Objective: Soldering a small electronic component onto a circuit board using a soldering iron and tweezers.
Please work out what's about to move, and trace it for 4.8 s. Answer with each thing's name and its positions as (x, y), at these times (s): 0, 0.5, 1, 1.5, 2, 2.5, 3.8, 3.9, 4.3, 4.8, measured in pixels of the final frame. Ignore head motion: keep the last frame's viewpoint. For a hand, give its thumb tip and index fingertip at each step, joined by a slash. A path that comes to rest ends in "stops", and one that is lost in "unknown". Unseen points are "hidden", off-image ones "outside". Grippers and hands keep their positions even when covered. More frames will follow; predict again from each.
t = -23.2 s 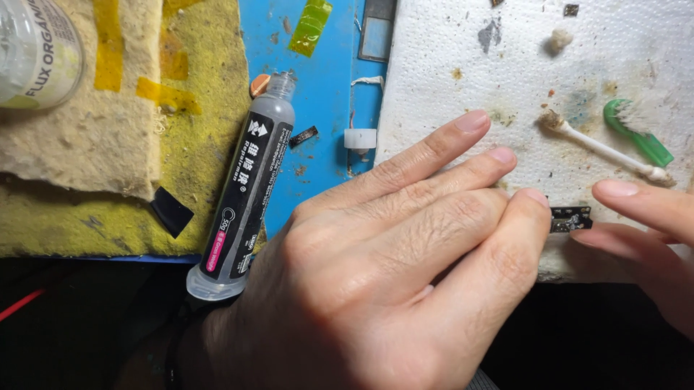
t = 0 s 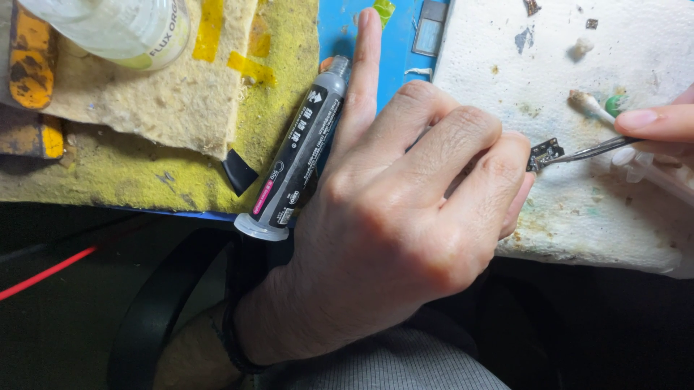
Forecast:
small black circuit board: (543, 154) (553, 158) (575, 182) (593, 184) (597, 184) (600, 181) (616, 179) (617, 179) (613, 181) (611, 181)
curved metal tweezers: hidden hidden (600, 223) (581, 228) (579, 225) (567, 232) (557, 237) stops
left hand: (531, 144)/(506, 159) (521, 133)/(515, 148) (540, 156)/(542, 160) (576, 172)/(558, 160) (591, 183)/(567, 159) (586, 174)/(567, 156) (598, 176)/(583, 152) (598, 178)/(582, 154) (596, 177)/(584, 154) (595, 181)/(577, 155)

